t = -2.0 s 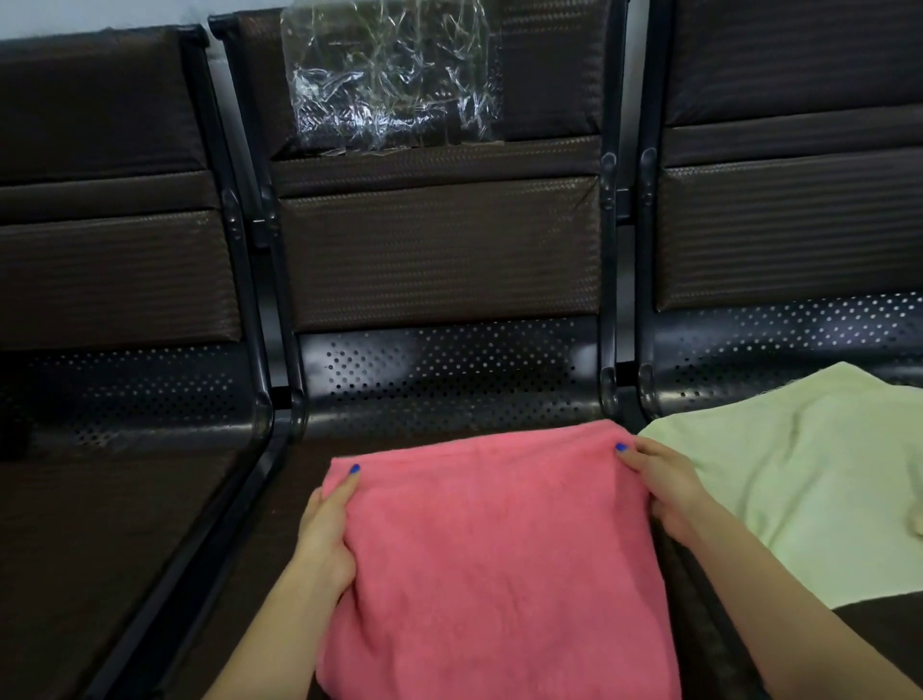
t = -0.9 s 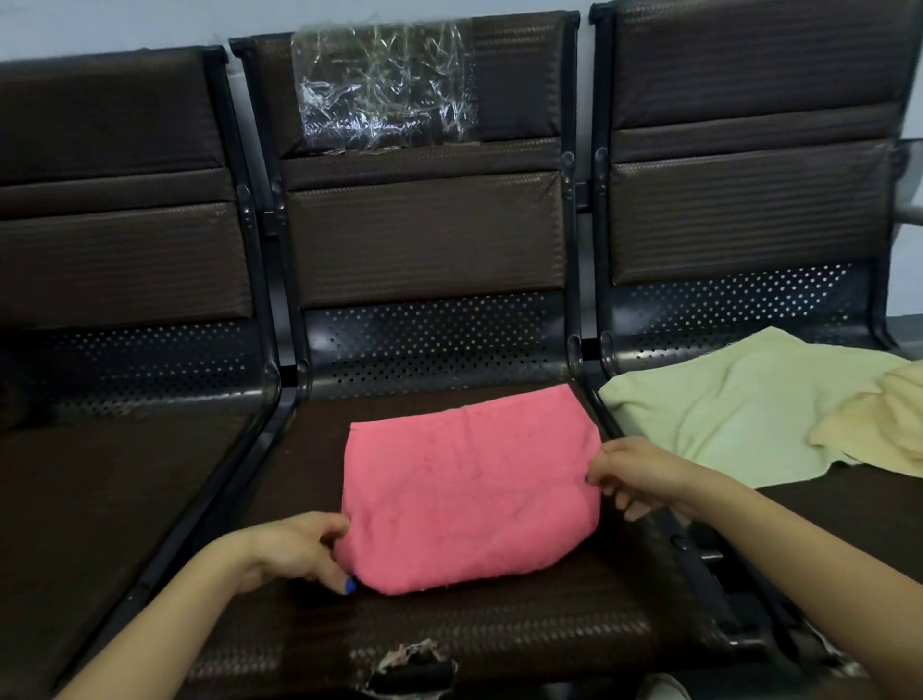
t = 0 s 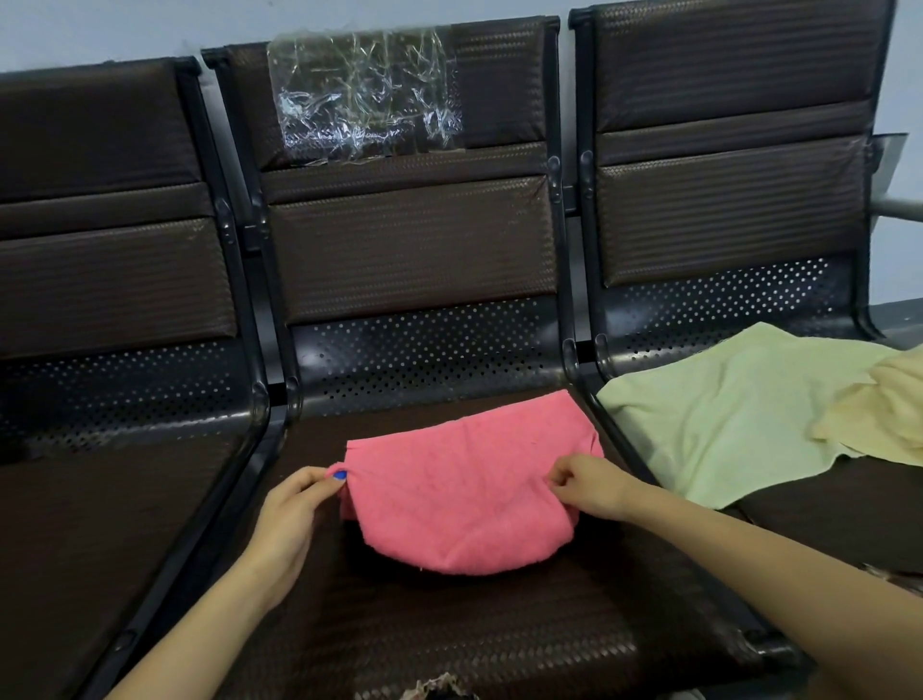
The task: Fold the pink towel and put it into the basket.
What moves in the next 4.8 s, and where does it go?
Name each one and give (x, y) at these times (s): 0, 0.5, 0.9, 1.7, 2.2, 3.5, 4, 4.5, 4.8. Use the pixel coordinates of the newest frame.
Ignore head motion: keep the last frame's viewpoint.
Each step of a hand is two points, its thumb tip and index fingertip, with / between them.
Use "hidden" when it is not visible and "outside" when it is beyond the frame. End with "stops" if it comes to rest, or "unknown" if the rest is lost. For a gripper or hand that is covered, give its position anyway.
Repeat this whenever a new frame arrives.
pink towel: (464, 485) (468, 500) (467, 509) (468, 503) (483, 524) (496, 520) (510, 562) (509, 524) (512, 538)
left hand: (341, 482)/(350, 486) (341, 513)/(343, 521) (350, 579)/(358, 570) (347, 520)/(361, 519) (325, 544)/(342, 540) unknown
right hand: (539, 485)/(551, 496) (621, 549)/(621, 513) (582, 511)/(602, 523) (592, 538)/(609, 542) (707, 562)/(682, 561) (747, 535)/(733, 544) (695, 583)/(711, 578) (725, 506)/(723, 530) (728, 528)/(743, 541)

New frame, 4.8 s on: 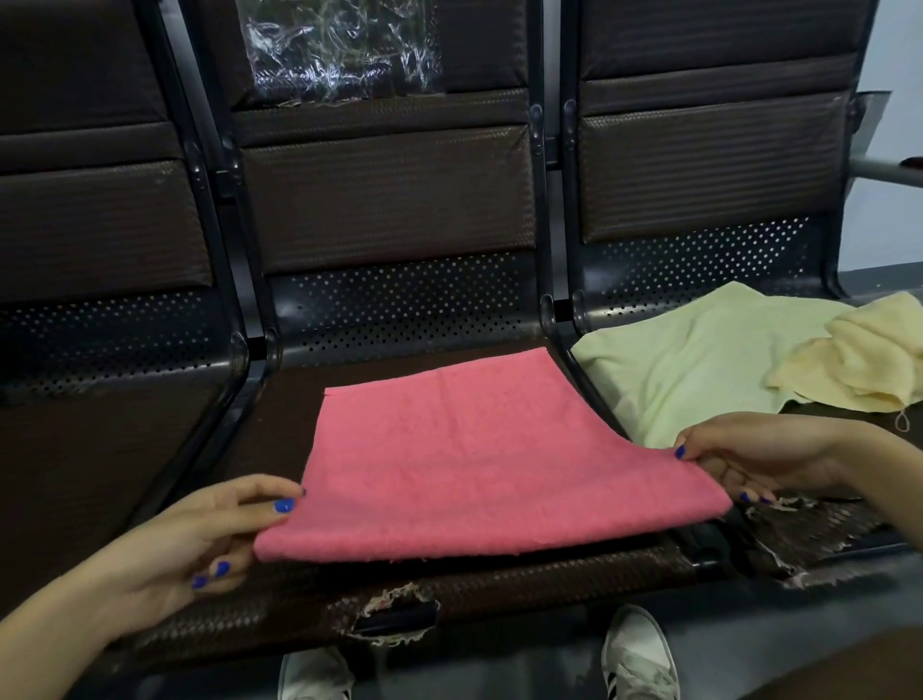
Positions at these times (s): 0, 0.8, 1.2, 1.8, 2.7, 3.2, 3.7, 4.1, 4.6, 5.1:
pink towel: (473, 465) (473, 498) (465, 472) (456, 442) (469, 499) (470, 502) (469, 510) (467, 485) (453, 419) (455, 424)
left hand: (290, 532)/(309, 504) (323, 579)/(355, 538) (355, 653)/(370, 519) (256, 520)/(277, 437) (310, 622)/(290, 614) (330, 644)/(304, 685) outside (277, 641)/(281, 605) (313, 402)/(309, 387) (324, 403)/(326, 390)
right hand: (675, 459)/(688, 470) (700, 565)/(692, 563) (634, 426)/(638, 437) (668, 425)/(633, 419) (658, 545)/(711, 554) (679, 556)/(715, 543) (706, 579)/(713, 582) (681, 545)/(677, 514) (558, 333)/(556, 332) (536, 349)/(530, 340)

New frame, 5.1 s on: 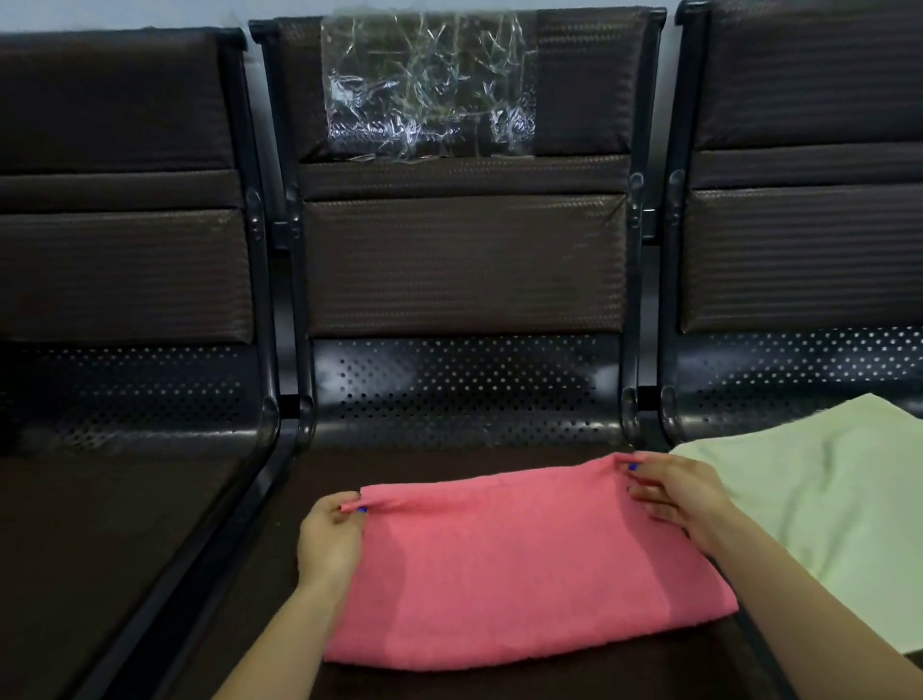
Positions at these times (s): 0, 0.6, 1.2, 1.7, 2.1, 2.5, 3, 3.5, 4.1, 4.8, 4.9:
pink towel: (519, 566) (521, 557) (516, 551) (517, 553) outside outside (491, 699) outside outside (541, 602) outside
left hand: (356, 512)/(361, 496) (365, 507)/(367, 482) (367, 525)/(324, 485) (383, 589)/(370, 587) outside (327, 676)/outside (383, 649)/(381, 625) (362, 677)/(349, 591) (420, 695)/(413, 673) outside/(421, 560) outside/(468, 699)
right hand: (629, 472)/(619, 456) (631, 460)/(620, 450) (646, 480)/(642, 453) (642, 530)/(660, 529) (730, 551)/(718, 550) (492, 644)/(471, 608) outside outside (529, 644)/(572, 625) (660, 684)/(611, 581) outside

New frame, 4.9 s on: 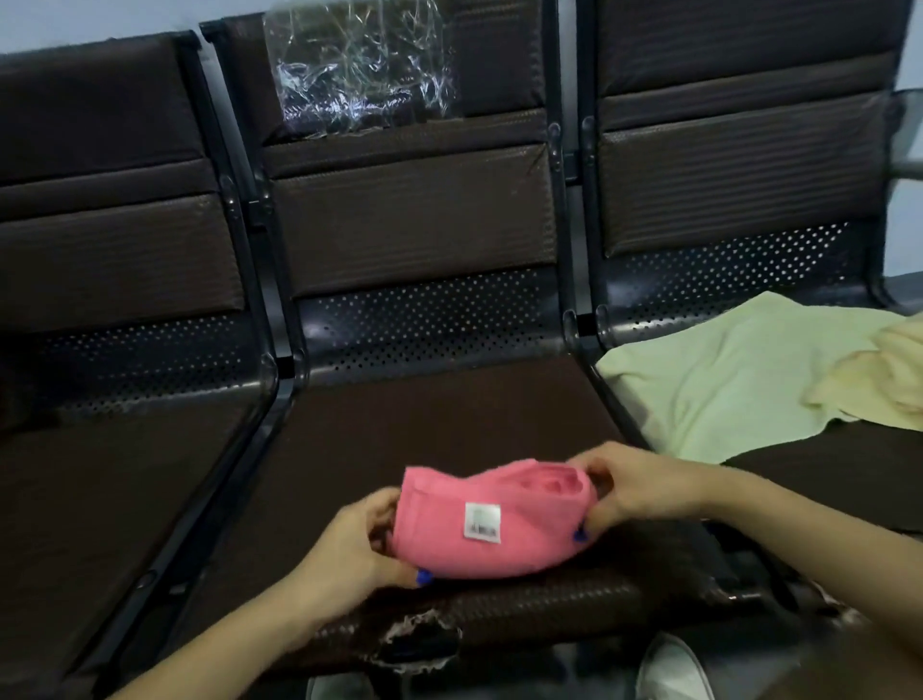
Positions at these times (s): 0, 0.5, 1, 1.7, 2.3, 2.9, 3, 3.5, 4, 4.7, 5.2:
pink towel: (490, 522) (483, 542) (456, 534) (472, 524) (600, 432) outside outside outside outside outside outside
left hand: (425, 594)/(429, 501) (449, 600)/(445, 542) (435, 529)/(431, 533) (474, 546)/(451, 449) (596, 387)/(589, 364) outside outside outside outside outside outside
right hand: (585, 540)/(554, 510) (531, 510)/(527, 488) (498, 466)/(522, 467) (505, 489)/(489, 456) (556, 339)/(572, 272) outside outside outside outside outside outside

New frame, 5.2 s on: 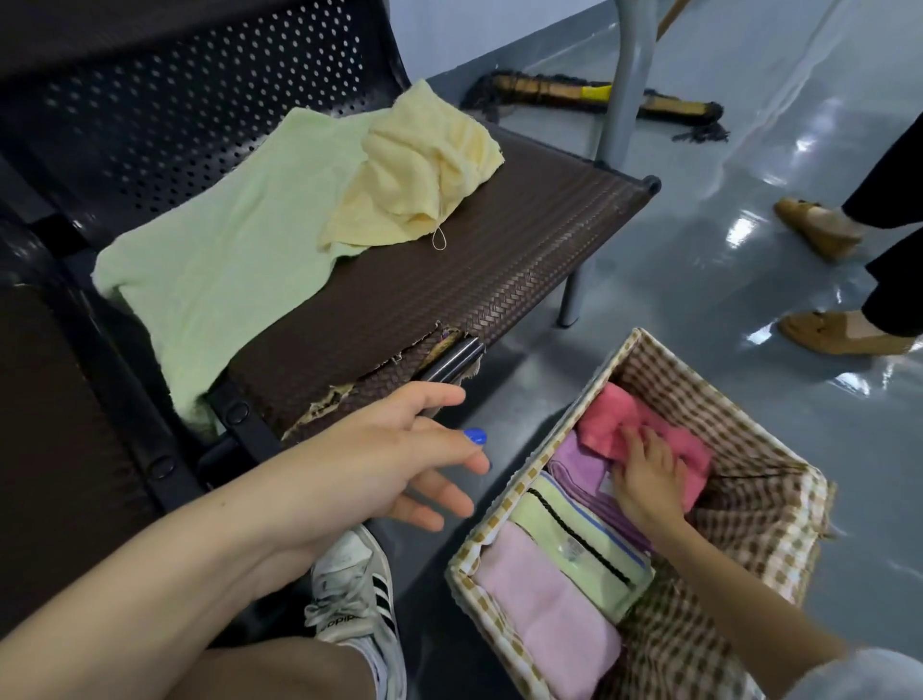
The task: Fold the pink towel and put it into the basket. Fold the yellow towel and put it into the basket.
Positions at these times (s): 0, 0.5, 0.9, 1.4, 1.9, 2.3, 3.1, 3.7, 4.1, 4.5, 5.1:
pink towel: (645, 433) (634, 431) (634, 438) (621, 428) (646, 436) (681, 467) hidden hidden hidden hidden hidden
light green towel: (228, 253) (228, 253) (228, 253) (228, 253) (228, 253) (228, 253) (228, 253) outside outside (62, 291) (51, 294)
yellow towel: (414, 167) (414, 167) (414, 167) (414, 167) (414, 167) (414, 167) (414, 167) (414, 167) (414, 167) (414, 167) (461, 226)
left hand: (481, 444)/(484, 387) (423, 464)/(437, 408) (419, 473)/(432, 416) (426, 475)/(455, 454) (413, 452)/(432, 442) (399, 361)/(427, 343) outside outside outside outside outside
right hand: (621, 466)/(626, 436) (615, 461)/(624, 422) (659, 467)/(676, 462) (639, 447)/(643, 432) (554, 422)/(566, 411) (500, 487)/(513, 495) (206, 363)/(228, 307) outside (114, 343)/(102, 300) (304, 256)/(281, 211) (401, 265)/(424, 266)

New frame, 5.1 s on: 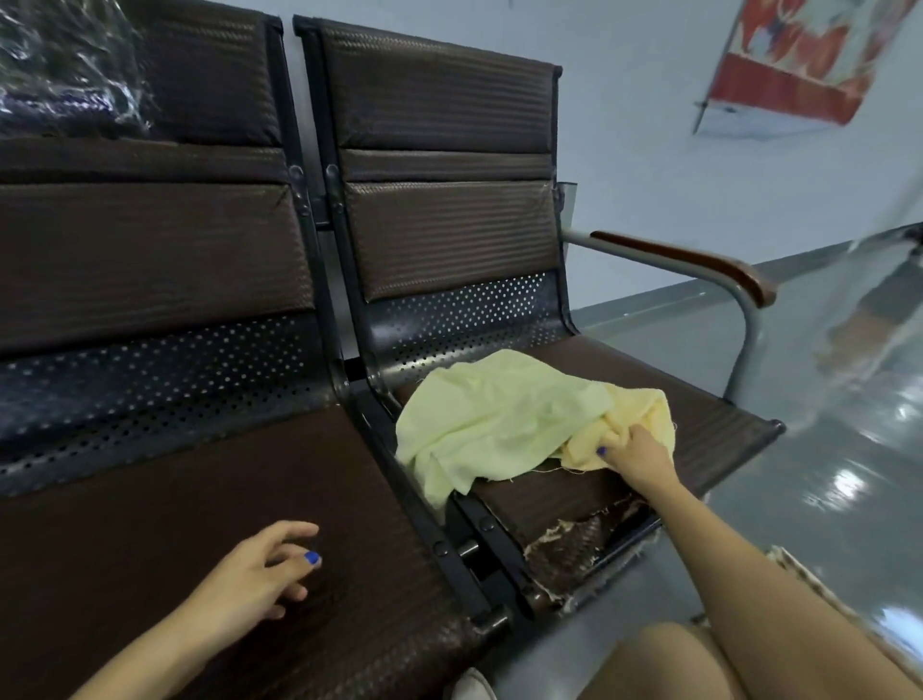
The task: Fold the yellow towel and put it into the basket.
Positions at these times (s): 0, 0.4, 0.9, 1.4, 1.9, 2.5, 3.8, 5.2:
yellow towel: (623, 426) (629, 439) (660, 383) (353, 504) (365, 534) (232, 606) (185, 591) (225, 667)
left hand: (315, 555)/(324, 538) (307, 541)/(321, 533) (313, 535)/(325, 518) (218, 479)/(146, 398) (7, 491)/(48, 510) outside outside (159, 580)/(172, 457)
right hand: (599, 446)/(611, 449) (686, 412)/(674, 424) (777, 234)/(742, 226) (165, 377)/(175, 392) (11, 602)/(33, 556) (320, 503)/(371, 494) (264, 448)/(274, 478) (150, 558)/(175, 490)

